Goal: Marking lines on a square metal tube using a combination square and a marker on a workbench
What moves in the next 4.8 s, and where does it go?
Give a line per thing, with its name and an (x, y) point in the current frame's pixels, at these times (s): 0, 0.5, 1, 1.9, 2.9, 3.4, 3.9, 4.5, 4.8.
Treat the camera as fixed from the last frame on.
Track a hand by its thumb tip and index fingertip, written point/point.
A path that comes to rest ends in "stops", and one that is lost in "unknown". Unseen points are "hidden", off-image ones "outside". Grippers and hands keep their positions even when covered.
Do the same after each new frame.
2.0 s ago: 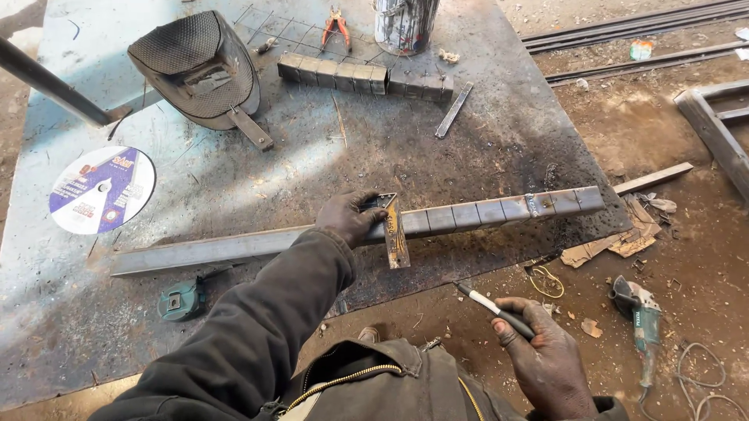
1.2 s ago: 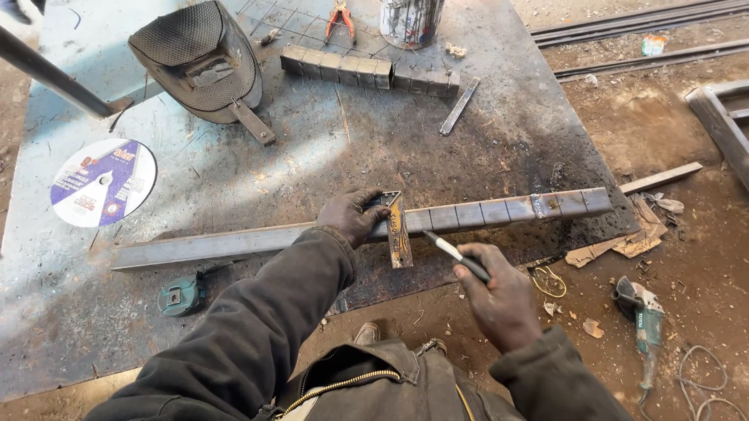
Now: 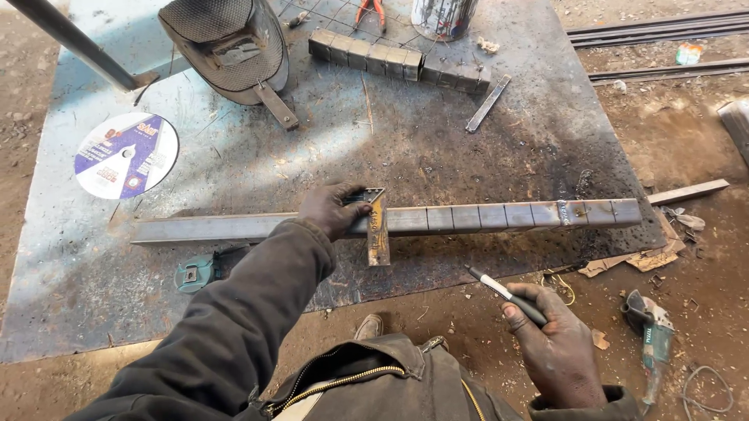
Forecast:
yellow-bladed metal square: (377, 226) (391, 226) (392, 226) (389, 224) (389, 229) (383, 221) (388, 231) (344, 232) (354, 231)
black and white marker: (506, 294) (484, 297) (465, 274) (423, 223) (546, 326) (518, 328) (496, 330) (510, 353) (492, 350)
left hand: (372, 208)/(364, 187) (385, 207)/(377, 187) (383, 205)/(377, 186) (381, 207)/(377, 187) (379, 207)/(373, 185) (373, 200)/(371, 178) (379, 209)/(377, 191) (336, 212)/(332, 190) (347, 213)/(342, 189)
right hand: (507, 309)/(507, 292) (485, 312)/(485, 295) (466, 290)/(466, 275) (425, 233)/(423, 218) (546, 343)/(548, 323) unknown

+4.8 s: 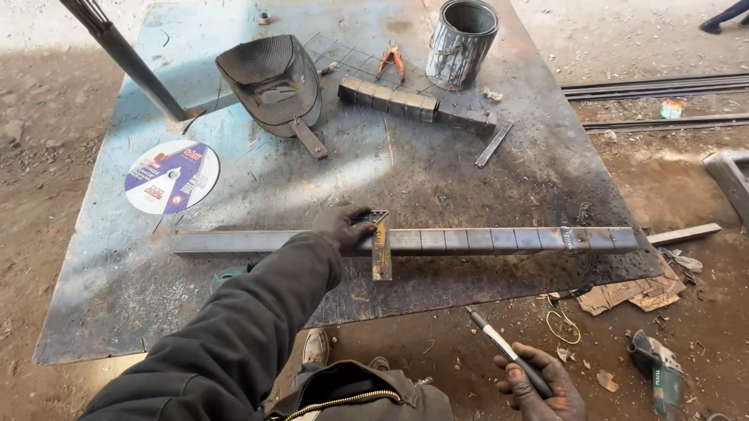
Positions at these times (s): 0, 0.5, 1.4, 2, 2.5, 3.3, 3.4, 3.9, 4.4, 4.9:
yellow-bladed metal square: (380, 244) (386, 244) (386, 244) (384, 244) (354, 242) (362, 244) (362, 244) (361, 244) (359, 242) (336, 245)
black and white marker: (508, 351) (487, 344) (430, 258) (411, 253) (449, 295) (425, 289) (418, 276) (385, 240) (412, 283) (473, 336)
left hand: (376, 228)/(370, 208) (381, 227)/(375, 208) (379, 224)/(374, 209) (378, 224)/(373, 209) (348, 225)/(343, 204) (356, 224)/(353, 207) (356, 224)/(354, 208) (354, 226)/(351, 207) (353, 222)/(350, 205) (332, 227)/(328, 210)
right hand: (513, 367)/(516, 347) (492, 359)/(495, 340) (432, 273)/(429, 262) (413, 264)/(411, 254) (452, 308)/(449, 293) (429, 304)/(425, 287) (421, 290)/(417, 275) (386, 251)/(385, 237) (410, 292)/(411, 280) (475, 348)/(476, 330)

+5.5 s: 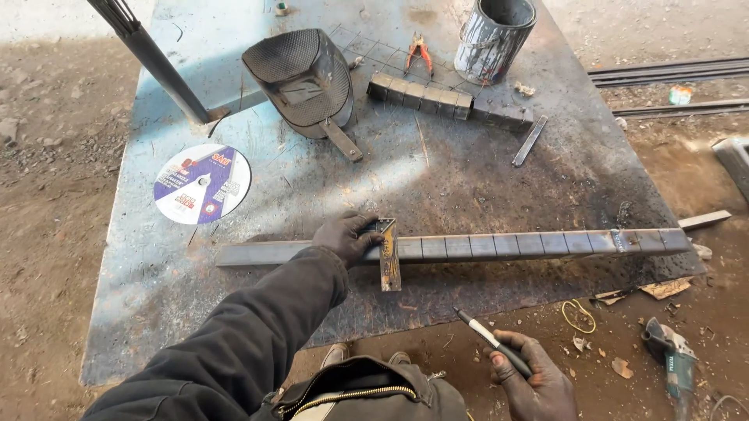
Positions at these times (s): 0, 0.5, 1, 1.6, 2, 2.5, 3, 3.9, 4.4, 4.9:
yellow-bladed metal square: (389, 254) (388, 255) (387, 254) (359, 256) (359, 255) (364, 255) (364, 256) (338, 258) stops
black and white marker: (493, 340) (432, 261) (412, 259) (474, 330) (468, 338) (448, 330) (415, 274) (433, 309) (428, 333) (392, 298)
left hand: (384, 235)/(377, 215) (381, 236)/(376, 217) (379, 236)/(374, 216) (352, 239)/(348, 218) (353, 237)/(346, 218) (357, 237)/(354, 218) (355, 236)/(353, 217) (330, 240)/(328, 219) stops
right hand: (496, 354)/(495, 337) (435, 271)/(431, 260) (417, 274)/(412, 262) (479, 343)/(476, 328) (470, 352)/(470, 335) (452, 346)/(451, 328) (418, 287)/(414, 279) (436, 322)/(433, 310) (431, 348)/(430, 331) (393, 312)/(393, 299)

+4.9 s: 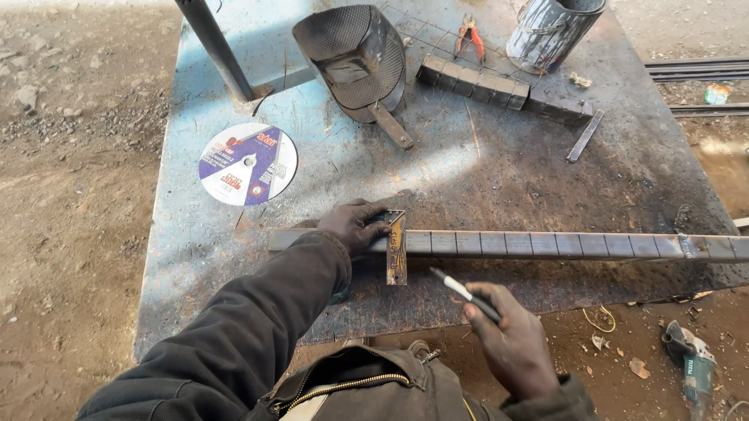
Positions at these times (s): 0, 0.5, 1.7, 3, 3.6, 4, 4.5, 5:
yellow-bladed metal square: (396, 247) (394, 247) (368, 247) (368, 247) (350, 247) (341, 245) (373, 247) (371, 246)
black and white marker: (466, 295) (426, 244) (469, 319) (394, 246) (455, 300) (525, 361) (543, 369) (456, 325)
left hand: (390, 227)/(387, 207) (386, 225)/(387, 206) (360, 228)/(358, 207) (359, 227)/(361, 205) (343, 227)/(340, 206) (334, 225)/(331, 208) (369, 227)/(365, 209) (365, 225)/(364, 204)
right hand: (469, 309)/(465, 295) (427, 258)/(428, 242) (471, 334)/(471, 315) (396, 258)/(396, 242) (459, 315)/(456, 298) (532, 377)/(532, 354) (544, 381)/(544, 363) (457, 343)/(456, 320)

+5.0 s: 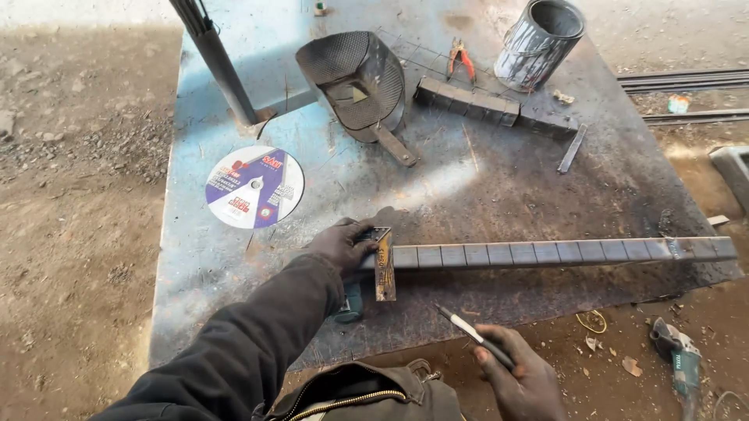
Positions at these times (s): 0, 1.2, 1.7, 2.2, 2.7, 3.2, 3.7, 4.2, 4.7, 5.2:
yellow-bladed metal square: (384, 263) (342, 265) (353, 265) (357, 265) (357, 266) (356, 264) (350, 264) (331, 267) stops
black and white marker: (475, 336) (470, 342) (455, 357) (457, 365) (424, 316) (381, 263) (432, 305) (491, 348) (412, 368) (400, 371)
left hand: (378, 242)/(374, 223) (337, 247)/(335, 227) (345, 248)/(345, 227) (351, 247)/(347, 227) (350, 246)/(347, 229) (349, 246)/(347, 224) (342, 246)/(340, 226) (325, 250)/(322, 228) (320, 248)/(315, 228) (323, 247)/(322, 228)
right hand: (479, 353)/(475, 331) (473, 357)/(469, 338) (456, 371)/(455, 352) (458, 380)/(460, 359) (426, 332)/(424, 317) (380, 276)/(382, 258) (435, 318)/(431, 304) (497, 364)/(488, 345) (415, 387)/(419, 362) (401, 385)/(404, 363)

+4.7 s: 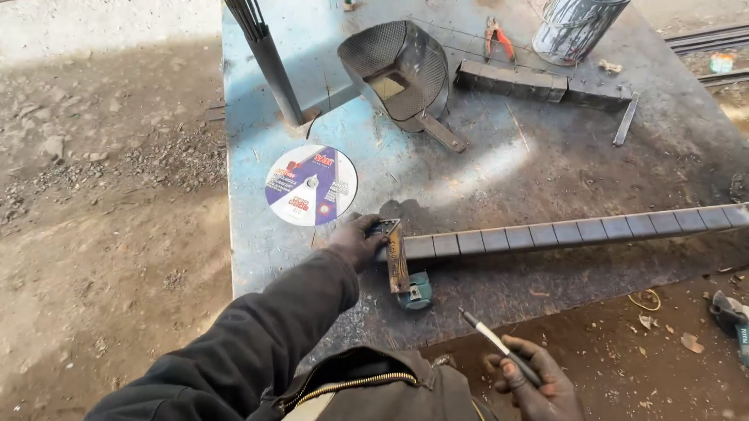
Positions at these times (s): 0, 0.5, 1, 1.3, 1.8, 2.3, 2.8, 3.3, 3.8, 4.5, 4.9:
yellow-bladed metal square: (396, 255) (400, 255) (401, 254) (401, 254) (400, 254) (399, 254) (383, 255) (373, 253) (331, 236) (371, 256) (376, 254)
black and white marker: (500, 346) (488, 349) (488, 347) (463, 295) (438, 253) (436, 278) (467, 322) (474, 326) (526, 349) (523, 370) (441, 333)
left hand: (389, 237)/(380, 218) (392, 236)/(386, 218) (393, 236)/(386, 217) (392, 237)/(387, 217) (391, 236)/(386, 216) (389, 236)/(385, 216) (374, 236)/(371, 218) (392, 244)/(365, 212) (327, 234)/(327, 222) (363, 236)/(373, 217) (369, 238)/(384, 221)
right hand: (507, 364)/(505, 340) (492, 363)/(490, 342) (492, 360)/(487, 341) (469, 311)/(463, 302) (441, 261)/(440, 247) (440, 288)/(437, 274) (472, 336)/(469, 316) (478, 339)/(478, 321) (532, 367)/(529, 342) (528, 387)/(534, 365) (447, 363)/(451, 329)

